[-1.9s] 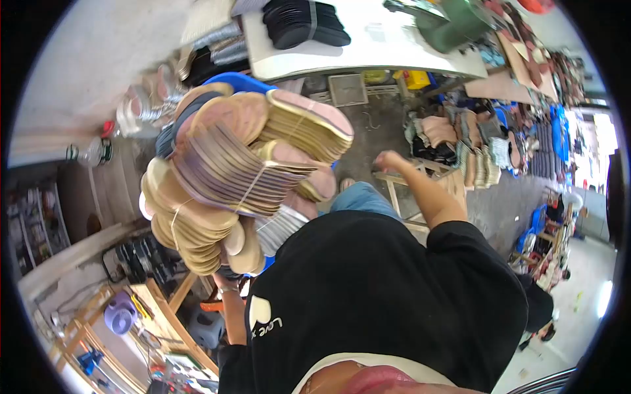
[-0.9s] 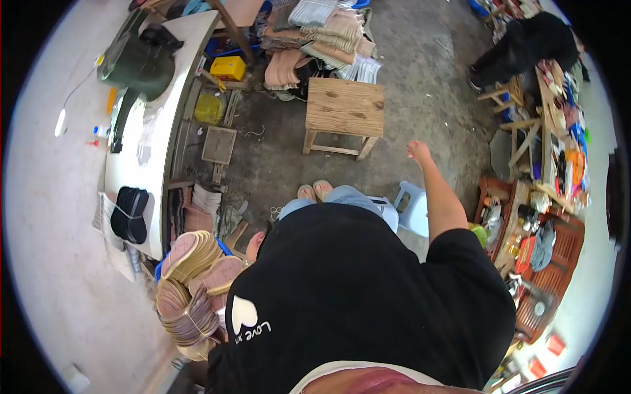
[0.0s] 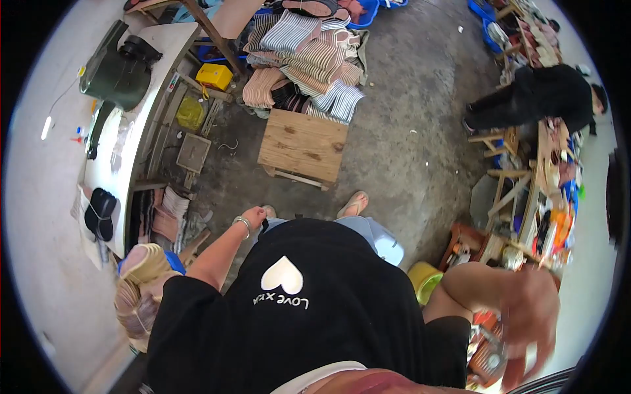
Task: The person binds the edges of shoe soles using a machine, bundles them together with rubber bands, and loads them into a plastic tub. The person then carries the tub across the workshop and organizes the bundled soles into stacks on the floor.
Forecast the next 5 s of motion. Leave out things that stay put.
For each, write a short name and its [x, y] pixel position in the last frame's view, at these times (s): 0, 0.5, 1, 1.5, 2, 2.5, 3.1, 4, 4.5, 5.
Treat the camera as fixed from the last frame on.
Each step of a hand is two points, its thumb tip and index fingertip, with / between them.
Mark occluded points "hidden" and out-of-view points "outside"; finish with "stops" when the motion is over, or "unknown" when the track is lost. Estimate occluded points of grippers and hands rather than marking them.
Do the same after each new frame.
green woven sack: [361, 57] [361, 57] [361, 57] [361, 57] [361, 57] [361, 57] [368, 52] [370, 47] [384, 26] [384, 26]
left hand: [268, 214]/[266, 213] [378, 185]/[376, 181] [401, 120]/[403, 119] [398, 71]/[401, 78] [457, 67]/[451, 72] [416, 65]/[418, 68] [374, 72]/[365, 68] [382, 63]/[374, 63] [333, 3]/[321, 5] outside
right hand: [513, 352]/[520, 332] [603, 251]/[601, 248] [554, 62]/[555, 55] [466, 80]/[463, 80] [463, 39]/[464, 41] [392, 32]/[382, 26] [386, 36]/[385, 37] [378, 42]/[376, 44] outside outside

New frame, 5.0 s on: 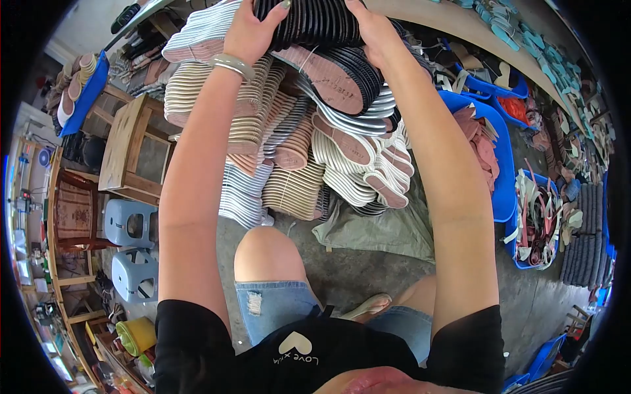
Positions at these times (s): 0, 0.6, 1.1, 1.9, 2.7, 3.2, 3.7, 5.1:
smaller bundle of black soles: [311, 20] [465, 189] [423, 255] [412, 230] stops
larger bundle of black soles: [337, 77] [337, 77] [337, 77] [337, 77] [344, 58] [338, 57] [334, 58] [331, 63]
left hand: outside [443, 216]/[434, 154] [407, 287]/[404, 255] [388, 261]/[389, 242] [311, 69]/[300, 67] [317, 56]/[316, 60] [315, 62]/[318, 60] [309, 76]/[316, 73]
right hand: outside/[335, 4] [503, 191]/[497, 171] [443, 265]/[440, 253] [426, 246]/[437, 238] [416, 58]/[425, 47] [385, 33]/[394, 27] [357, 32]/[378, 20] [378, 25]/[381, 28]

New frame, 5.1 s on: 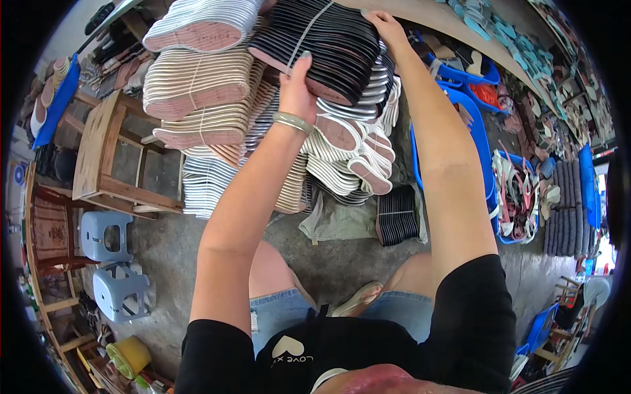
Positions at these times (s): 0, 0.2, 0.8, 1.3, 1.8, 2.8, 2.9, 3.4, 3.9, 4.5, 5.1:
smaller bundle of black soles: [397, 216] [397, 216] [397, 216] [397, 216] [397, 216] [397, 216] [397, 216] [397, 216] [397, 216] [392, 222] [386, 229]
larger bundle of black soles: [317, 49] [320, 50] [413, 202] [410, 234] [403, 228] [383, 238] [377, 237] [343, 234] [338, 245] stops
left hand: [302, 58]/[307, 57] [297, 62]/[313, 54] [382, 197]/[382, 195] [386, 228]/[390, 233] [388, 231]/[379, 224] [357, 256]/[368, 263] [350, 254]/[364, 261] [329, 247]/[323, 261] [337, 243]/[337, 254] [390, 230]/[368, 222] [377, 226]/[368, 208]
right hand: [365, 13]/[366, 16] [381, 6]/[386, 4] [440, 180]/[431, 183] [421, 213]/[413, 224] [410, 215]/[419, 207] [382, 225]/[384, 212] [367, 223]/[369, 209] [336, 223]/[337, 212] [385, 204]/[388, 201] [398, 222]/[403, 223] [388, 241]/[387, 243]

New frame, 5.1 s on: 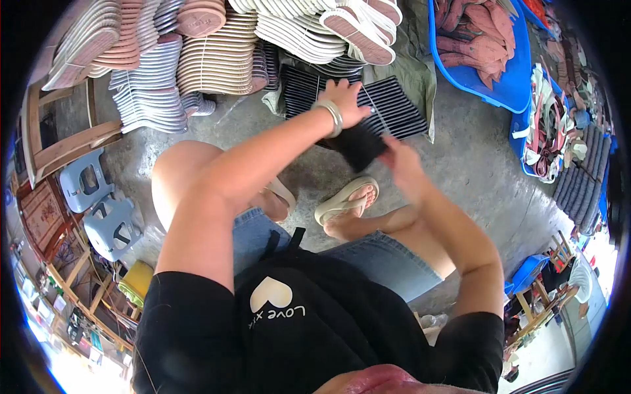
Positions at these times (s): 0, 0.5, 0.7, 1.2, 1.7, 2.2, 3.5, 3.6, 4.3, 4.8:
smaller bundle of black soles: [380, 118] [326, 105] [331, 97] [341, 92] [339, 93] [324, 90] stops
left hand: [367, 112]/[355, 83] [306, 45]/[296, 37] [306, 37]/[303, 37] [314, 84]/[302, 64] [308, 66]/[298, 59] [207, 153]/[199, 120] [191, 239]/[197, 227] [199, 254]/[205, 242] [256, 302]/[256, 285] unknown
right hand: [384, 134]/[382, 136] [332, 120]/[327, 120] [338, 116]/[331, 116] [350, 107]/[340, 111] [330, 109]/[320, 113] [420, 54]/[413, 55] unknown

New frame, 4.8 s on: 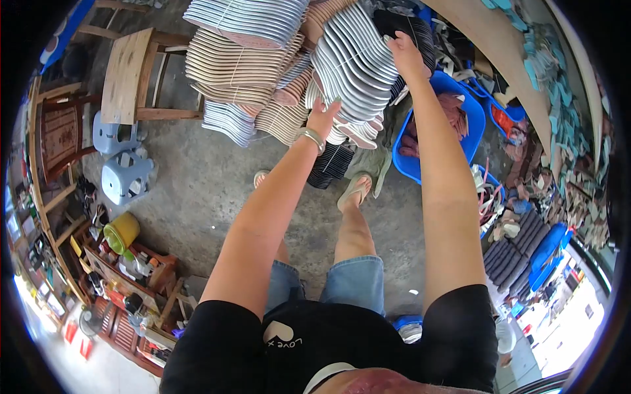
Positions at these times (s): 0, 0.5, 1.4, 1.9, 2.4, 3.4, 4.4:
bundle of silver soles: [355, 64] [365, 60] [319, 165] [296, 231] [318, 196] [329, 165] [328, 161]
left hand: [339, 103]/[321, 98] [363, 81]/[348, 69] [326, 193]/[293, 173] [296, 219]/[276, 200] [345, 194]/[345, 172] [321, 162]/[318, 164] [299, 219]/[292, 207]
right hand: [387, 42]/[397, 34] [371, 35]/[379, 29] [342, 155]/[339, 140] [311, 222]/[301, 222] [338, 203]/[329, 193] [328, 154]/[330, 151] [326, 150]/[328, 138]

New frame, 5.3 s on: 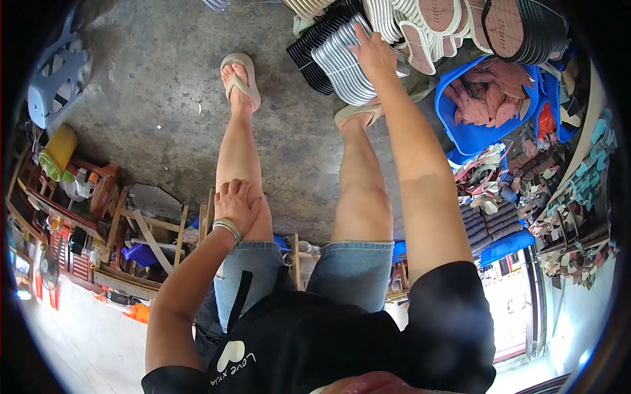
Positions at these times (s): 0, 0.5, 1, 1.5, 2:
left hand: [256, 201]/[247, 185] [259, 199]/[249, 183] [260, 189]/[250, 179] [268, 181]/[252, 168] [207, 224]/[199, 201]
right hand: [358, 47]/[359, 28] [366, 52]/[362, 31] [378, 78]/[379, 58] [372, 169]/[373, 159] [381, 208]/[378, 204]

